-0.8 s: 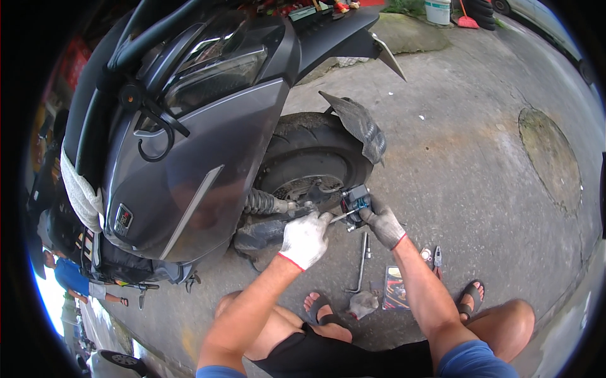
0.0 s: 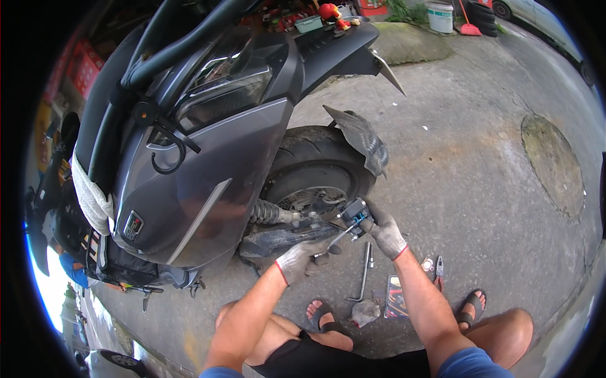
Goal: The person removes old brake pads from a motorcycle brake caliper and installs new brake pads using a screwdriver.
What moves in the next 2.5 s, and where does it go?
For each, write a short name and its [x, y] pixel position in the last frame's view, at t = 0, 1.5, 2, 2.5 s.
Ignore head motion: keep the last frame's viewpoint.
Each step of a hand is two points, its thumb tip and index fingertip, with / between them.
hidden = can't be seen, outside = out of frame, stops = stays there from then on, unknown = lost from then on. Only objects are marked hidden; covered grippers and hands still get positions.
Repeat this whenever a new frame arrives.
left hand: [326, 240]/[336, 250] [328, 250]/[331, 234] [330, 243]/[331, 231] [333, 230]/[334, 244]

